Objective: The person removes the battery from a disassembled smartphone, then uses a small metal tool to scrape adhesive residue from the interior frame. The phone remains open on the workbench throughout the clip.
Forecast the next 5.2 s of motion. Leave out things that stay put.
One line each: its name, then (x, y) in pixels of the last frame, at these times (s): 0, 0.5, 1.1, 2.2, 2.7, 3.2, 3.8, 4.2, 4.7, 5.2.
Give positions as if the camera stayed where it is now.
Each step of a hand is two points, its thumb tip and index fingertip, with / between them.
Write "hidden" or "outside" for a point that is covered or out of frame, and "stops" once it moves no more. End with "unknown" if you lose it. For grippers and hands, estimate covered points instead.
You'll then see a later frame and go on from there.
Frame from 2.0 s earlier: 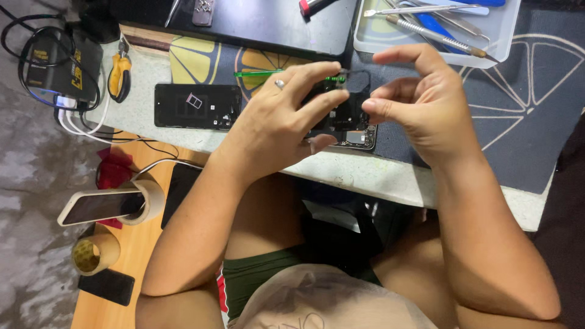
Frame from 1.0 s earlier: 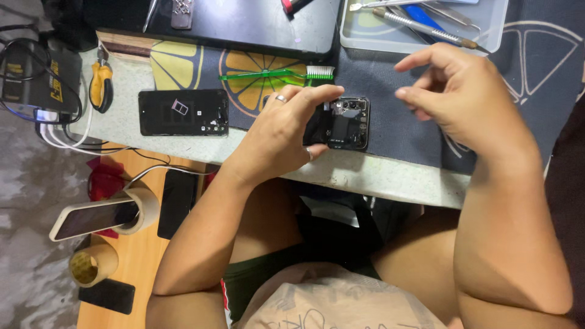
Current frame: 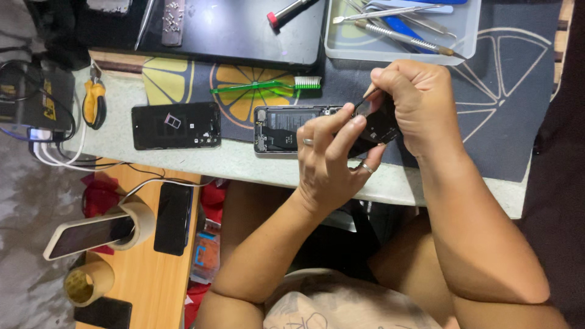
opened smartphone body: (307, 131) (307, 131) (307, 131) (307, 131) (310, 128) (310, 128) (310, 127) (311, 125) (305, 127) (358, 52)
black plastic motherboard cover: (377, 121) (339, 101) (338, 127) (339, 129) (338, 127) (336, 128) (334, 127) (335, 124) (341, 120) (349, 4)
left hand: (381, 142)/(356, 115) (337, 132)/(313, 77) (317, 155)/(329, 79) (324, 159)/(332, 76) (324, 155)/(333, 75) (325, 153)/(337, 72) (324, 152)/(334, 70) (324, 152)/(333, 85) (324, 146)/(329, 104) (363, 14)/(353, 2)
right hand: (377, 72)/(373, 92) (395, 73)/(381, 82) (372, 130)/(366, 100) (353, 139)/(352, 107) (350, 145)/(352, 110) (343, 149)/(337, 106) (343, 145)/(341, 107) (339, 149)/(342, 102) (344, 143)/(353, 112) outside

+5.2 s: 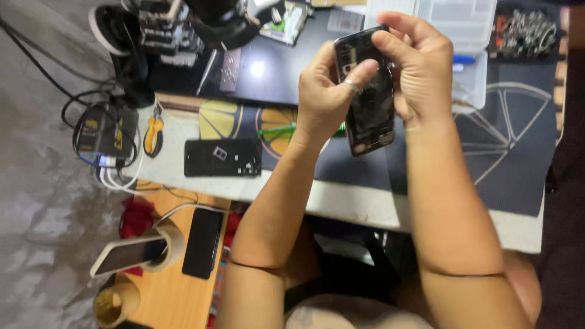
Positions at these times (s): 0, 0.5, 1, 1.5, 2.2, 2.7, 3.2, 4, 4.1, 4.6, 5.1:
opened smartphone body: (366, 91) (361, 88) (354, 81) (355, 82) (340, 86) (337, 85) (333, 75) (330, 78) (332, 80) (346, 94) (343, 101)
black plastic motherboard cover: (359, 53) (360, 48) (354, 43) (357, 47) (337, 54) (340, 57) (326, 42) (325, 43) (327, 46) (335, 52) (332, 60)
left hand: (372, 63)/(363, 52) (340, 52)/(350, 45) (336, 53)/(346, 41) (339, 55)/(348, 45) (335, 50)/(335, 37) (338, 51)/(339, 37) (326, 40)/(326, 28) (322, 39)/(321, 28) (325, 40)/(323, 29) (313, 32)/(319, 43) (323, 43)/(323, 52)
right hand: (378, 36)/(385, 17) (378, 32)/(386, 8) (374, 36)/(370, 28) (376, 40)/(379, 37) (360, 42)/(357, 39) (368, 40)/(366, 42) (361, 41)/(352, 34) (349, 45)/(347, 34) (348, 46)/(348, 37) (359, 49)/(359, 46) (348, 54)/(351, 51)

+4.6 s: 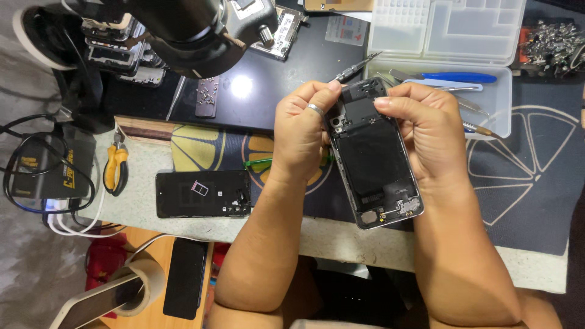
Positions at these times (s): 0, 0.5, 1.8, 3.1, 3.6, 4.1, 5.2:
opened smartphone body: (373, 154) (369, 161) (386, 175) (368, 162) (366, 147) (390, 139) (389, 218)
black plastic motherboard cover: (357, 104) (353, 113) (363, 132) (354, 126) (345, 108) (362, 99) (345, 202)
left hand: (333, 84)/(339, 95) (343, 94)/(343, 103) (350, 113)/(353, 111) (354, 104)/(345, 111) (344, 101)/(346, 89) (350, 102)/(350, 88) (319, 173)/(323, 166)
right hand: (384, 102)/(383, 99) (372, 108)/(376, 105) (376, 108)/(380, 117) (370, 107)/(372, 110) (376, 108)/(367, 95) (407, 97)/(396, 75) (361, 242)/(355, 202)

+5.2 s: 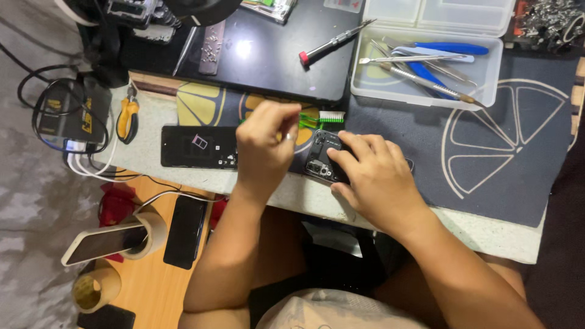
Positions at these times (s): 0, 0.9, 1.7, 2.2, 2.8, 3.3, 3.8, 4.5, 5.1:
opened smartphone body: (359, 164) (354, 157) (354, 157) (354, 157) (347, 154) (347, 155) (348, 155) stops
black plastic motherboard cover: (326, 155) (321, 144) stops
thin metal pry tool: (416, 58) (413, 55) (262, 169) (243, 181) (283, 191) (281, 189) (286, 182) (289, 176) (292, 165)
left hand: (295, 116)/(297, 108) (396, 55)/(392, 55) (281, 173)/(261, 161) (260, 165)/(254, 163) (294, 176)/(290, 175) (292, 172)/(288, 170) (298, 170)/(295, 166) (301, 162)/(297, 156) (304, 153)/(298, 152)
right hand: (336, 190)/(331, 150) (336, 176)/(335, 148) (305, 177)/(316, 176) (290, 227)/(310, 210) (317, 173)/(314, 149) stops

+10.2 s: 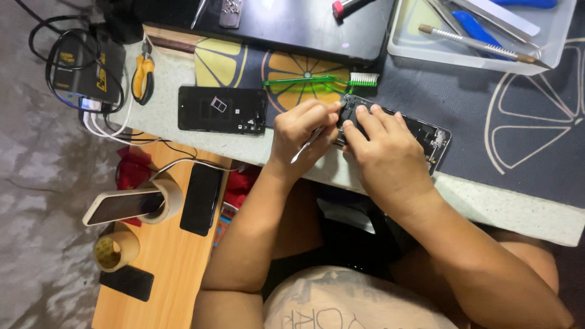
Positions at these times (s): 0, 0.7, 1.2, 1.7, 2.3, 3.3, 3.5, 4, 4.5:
thin metal pry tool: (316, 133) (316, 133) (296, 126) (334, 122) (279, 155) (316, 129) (313, 132) (322, 110) (318, 102)
left hand: (337, 120)/(331, 116) (338, 121)/(329, 116) (317, 105)/(312, 104) (342, 103)/(340, 99) (315, 135)/(314, 132) (337, 119)/(330, 115) (338, 119)/(332, 115) (354, 110)/(346, 107) (352, 108)/(345, 106)
right hand: (347, 151)/(347, 121) (349, 153)/(348, 121) (350, 154)/(350, 125) (356, 151)/(347, 125) (355, 151)/(351, 125) (356, 154)/(352, 127) (355, 153)/(353, 127) (355, 154)/(356, 136) (354, 155)/(355, 135)

